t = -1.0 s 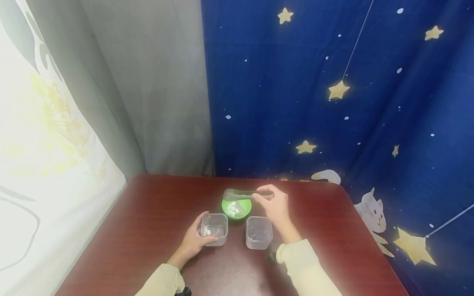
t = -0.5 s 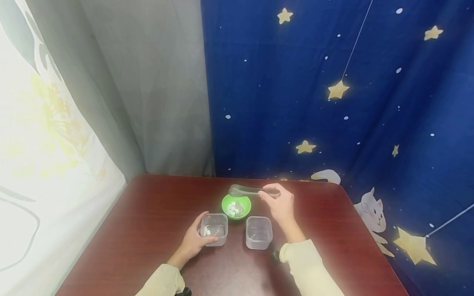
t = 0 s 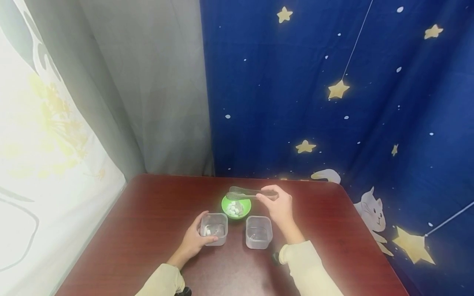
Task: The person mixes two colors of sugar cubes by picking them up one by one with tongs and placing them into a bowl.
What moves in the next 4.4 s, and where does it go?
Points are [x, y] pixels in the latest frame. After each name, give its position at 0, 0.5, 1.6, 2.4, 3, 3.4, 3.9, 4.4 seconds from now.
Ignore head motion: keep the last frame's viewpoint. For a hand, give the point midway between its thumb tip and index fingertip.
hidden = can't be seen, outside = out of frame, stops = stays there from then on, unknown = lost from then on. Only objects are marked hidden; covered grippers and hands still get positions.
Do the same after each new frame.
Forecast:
metal tongs: [251, 194] [240, 206] [225, 222] [224, 224] [224, 225] [225, 221] [232, 213] [241, 201]
white sugar cube: [208, 232] [208, 232] [208, 232] hidden hidden hidden [213, 215] [220, 201]
right hand: [255, 193] [243, 204] [226, 221] [223, 225] [223, 225] [227, 221] [234, 213] [244, 202]

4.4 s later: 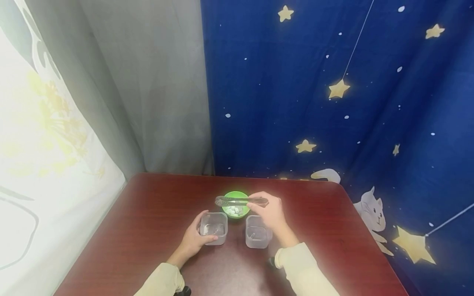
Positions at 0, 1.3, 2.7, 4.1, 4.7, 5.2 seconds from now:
metal tongs: [241, 201] [256, 191] [276, 203] [284, 212] [283, 217] [281, 219]
right hand: [244, 202] [260, 193] [278, 206] [285, 214] [287, 225] [285, 229]

